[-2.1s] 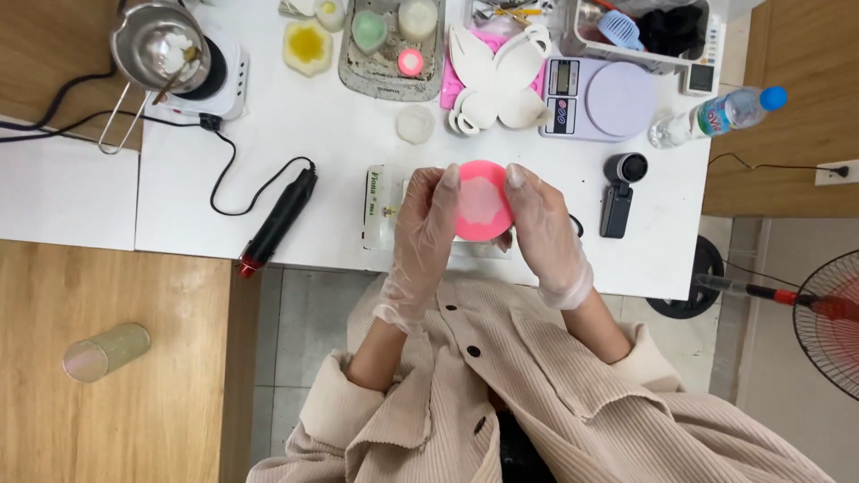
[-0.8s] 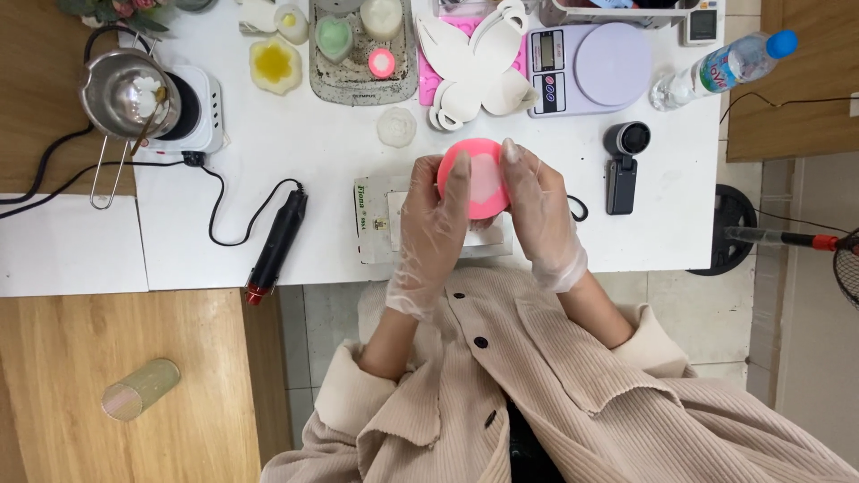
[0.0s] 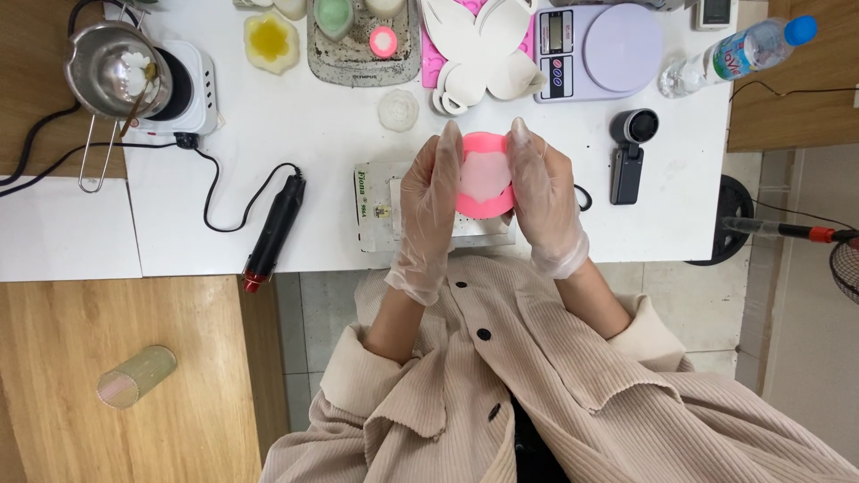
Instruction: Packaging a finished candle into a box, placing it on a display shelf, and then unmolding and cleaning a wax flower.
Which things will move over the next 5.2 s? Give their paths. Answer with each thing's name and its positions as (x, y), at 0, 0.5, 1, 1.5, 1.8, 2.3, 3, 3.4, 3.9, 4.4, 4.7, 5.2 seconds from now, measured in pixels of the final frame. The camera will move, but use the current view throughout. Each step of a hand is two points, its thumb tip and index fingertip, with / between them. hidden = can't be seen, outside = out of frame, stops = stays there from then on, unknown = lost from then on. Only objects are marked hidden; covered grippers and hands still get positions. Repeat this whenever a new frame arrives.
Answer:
large round pink silicone mold: (485, 176) (488, 175) (490, 178) (492, 173) (495, 169) (491, 175) (484, 161) (491, 152) stops
white wax flower: (485, 176) (488, 175) (491, 178) (492, 170) (495, 166) (491, 175) (479, 148) (488, 134) (491, 136) (493, 144) (496, 148) (483, 148)
left hand: (449, 139)/(467, 146) (443, 143)/(462, 126) (441, 144)/(465, 131) (446, 142)/(476, 154) (444, 143)/(474, 142) (442, 141)/(475, 132) (438, 145)/(477, 135) (443, 153)/(475, 134) (451, 165)/(481, 141) (450, 166)/(483, 159) (453, 167)/(482, 152) (446, 163)/(481, 146)
right hand: (524, 129)/(505, 175) (534, 125)/(512, 175) (541, 126)/(508, 173) (535, 135)/(507, 163) (538, 141)/(510, 155) (536, 141)/(503, 165) (523, 149)/(496, 147) (528, 148)/(500, 142) (527, 155)/(503, 156) (525, 159)/(494, 148) (526, 161)/(499, 148) (513, 164)/(492, 142)

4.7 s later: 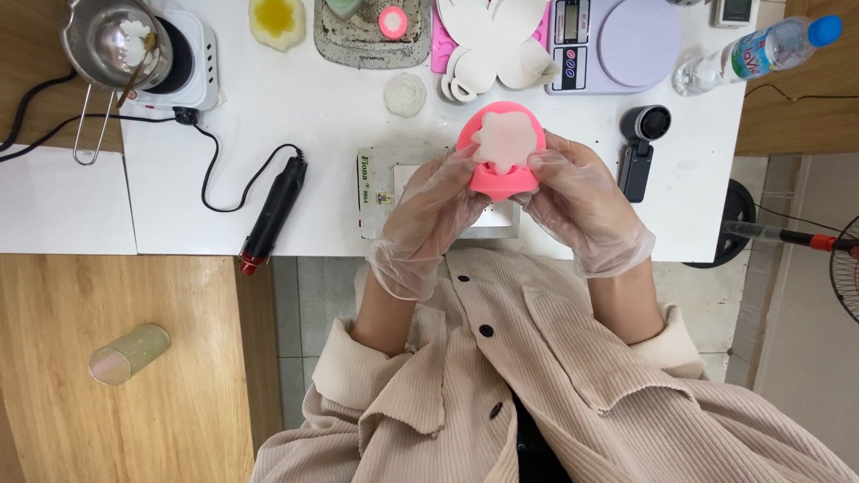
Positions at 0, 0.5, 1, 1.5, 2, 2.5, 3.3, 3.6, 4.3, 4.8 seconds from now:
large round pink silicone mold: (502, 152) (498, 150) (499, 152) (506, 153) (498, 155) (509, 149) (541, 122) (522, 118) (446, 126) (351, 104)
white wax flower: (505, 140) (492, 139) (490, 144) (496, 145) (495, 151) (507, 159) (452, 185) (448, 182) (382, 176) (305, 164)
left hand: (460, 157)/(490, 143) (453, 153)/(489, 137) (451, 156)/(488, 139) (462, 160)/(497, 143) (456, 154)/(484, 135) (456, 160)/(482, 137) (420, 125)/(496, 113) (411, 124)/(486, 109) (350, 122)/(414, 105) (273, 119)/(332, 100)
right hand: (536, 155)/(507, 139) (522, 157)/(501, 133) (516, 155)/(504, 130) (525, 152)/(510, 132) (523, 159)/(511, 137) (525, 163)/(525, 140) (561, 132)/(559, 116) (554, 133)/(541, 114) (415, 168)/(449, 63) (329, 140)/(329, 48)

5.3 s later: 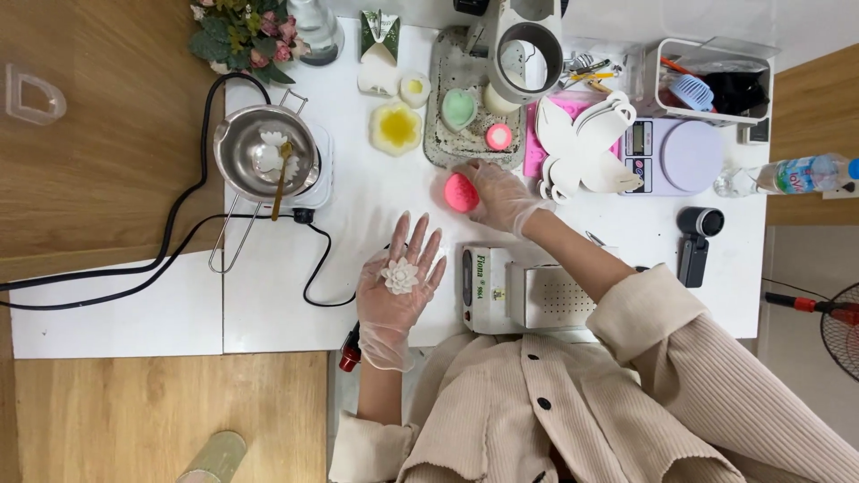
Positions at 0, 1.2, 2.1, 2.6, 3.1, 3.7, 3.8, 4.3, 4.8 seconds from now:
white wax flower: (399, 276) (595, 300) (499, 339) (492, 340) (520, 334) (511, 304) (495, 292) (315, 250) (270, 199)
yellow-handled sculpting tool: (591, 76) (591, 76) (591, 76) (591, 76) (653, 57) (792, 95) (800, 135) (603, 201) (378, 200)
left hand: (385, 258)/(408, 215) (563, 298)/(576, 278) (490, 345)/(487, 325) (481, 344)/(476, 324) (509, 343)/(505, 320) (498, 306)/(501, 289) (480, 294)/(487, 281) (294, 249)/(299, 232) (254, 199)/(256, 178)
right hand: (469, 215)/(458, 166) (610, 315)/(605, 290) (676, 94)/(674, 90) (614, 67)/(612, 67) (662, 57)/(657, 49) (833, 79)/(806, 90) (836, 109)/(816, 132) (616, 166)/(581, 185) (342, 194)/(340, 192)

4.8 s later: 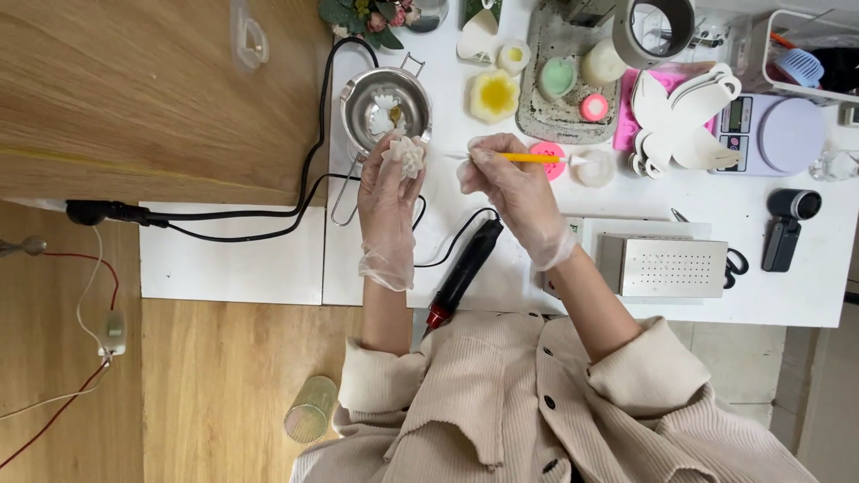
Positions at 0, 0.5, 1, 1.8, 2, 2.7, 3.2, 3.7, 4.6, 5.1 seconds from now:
white wax flower: (407, 156) (388, 128) (392, 124) (387, 127) (386, 125) (393, 123) (398, 129) (396, 131) (379, 123) (377, 124)
yellow-handled sculpting tool: (521, 157) (469, 128) (460, 138) (450, 136) (449, 134) (469, 118) (468, 118) (465, 113) (462, 100) (442, 147)
left hand: (396, 154)/(394, 135) (379, 130)/(377, 114) (385, 124)/(382, 112) (382, 133)/(379, 119) (383, 129)/(381, 115) (385, 114)/(388, 99) (389, 118)/(393, 106) (390, 116)/(395, 107) (369, 113)/(377, 103) (363, 118)/(372, 105)
right hand: (485, 150)/(478, 150) (438, 124)/(442, 125) (426, 130)/(435, 128) (420, 128)/(430, 126) (422, 129)/(432, 128) (435, 124)/(437, 116) (433, 124)/(437, 119) (430, 121)/(436, 115) (430, 106)/(434, 100) (417, 134)/(415, 119)

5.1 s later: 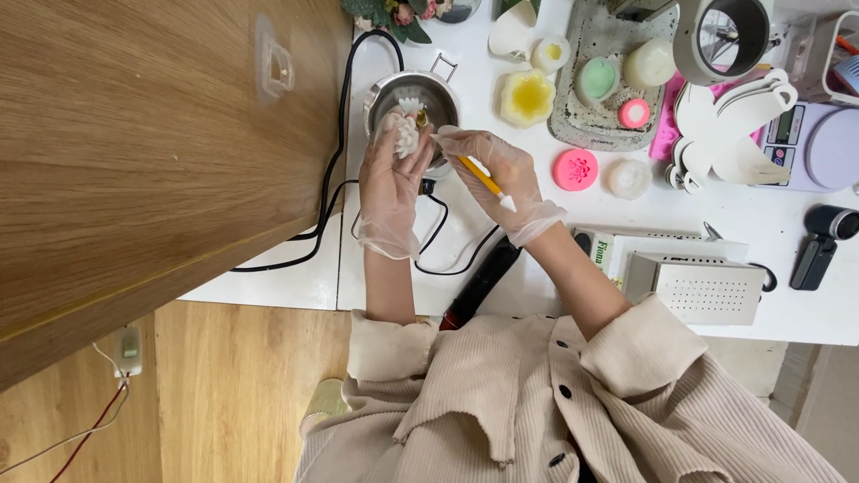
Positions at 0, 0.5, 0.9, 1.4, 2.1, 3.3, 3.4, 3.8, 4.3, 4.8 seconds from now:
white wax flower: (403, 134) (413, 132) (422, 139) (422, 146) (418, 135) (412, 130) (412, 134) (412, 135) (411, 135) (412, 126)
yellow-handled sculpting tool: (478, 173) (510, 151) (509, 149) (500, 152) (504, 156) (489, 166) (492, 167) (491, 162) (502, 136) (510, 138)
left hand: (389, 129)/(398, 112) (400, 126)/(399, 111) (415, 132)/(411, 113) (417, 136)/(415, 121) (410, 130)/(410, 116) (404, 131)/(405, 114) (403, 130)/(406, 114) (401, 128)/(409, 115) (398, 126)/(410, 119) (396, 124)/(401, 113)
right hand: (450, 156)/(450, 142) (467, 147)/(475, 141) (468, 149)/(474, 141) (463, 154)/(463, 146) (465, 155)/(469, 146) (452, 152)/(460, 142) (454, 153)/(462, 141) (452, 149)/(461, 138) (460, 131)/(470, 130) (466, 132)/(475, 132)

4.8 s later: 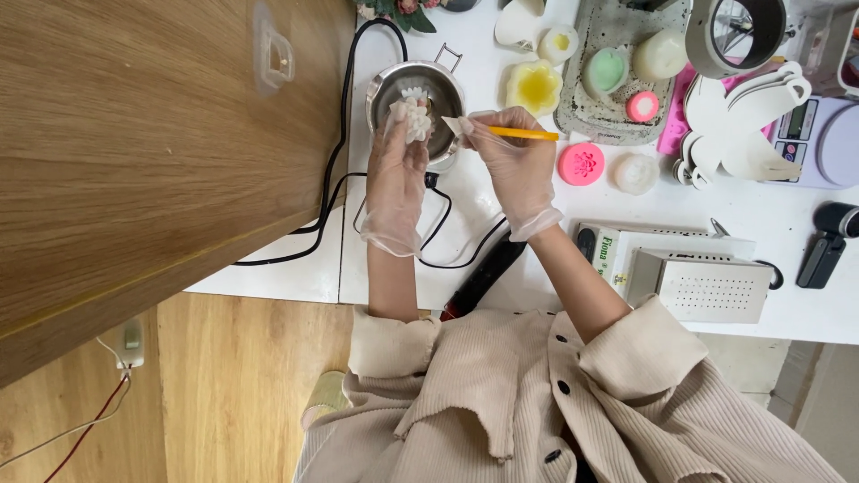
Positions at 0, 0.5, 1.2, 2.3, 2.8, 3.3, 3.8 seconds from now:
yellow-handled sculpting tool: (514, 133) (503, 150) (489, 162) stops
left hand: (398, 118)/(404, 106) (411, 124)/(403, 97) (417, 124)/(407, 100) (416, 128)/(415, 109) (416, 131)/(414, 111) (413, 129)/(414, 114) (404, 130)/(415, 119)
right hand: (469, 127)/(479, 126) (463, 141)/(471, 133) (455, 144)/(459, 135) (456, 139)/(457, 121) (455, 138)/(455, 121) (452, 140)/(451, 122) (455, 143)/(453, 130)

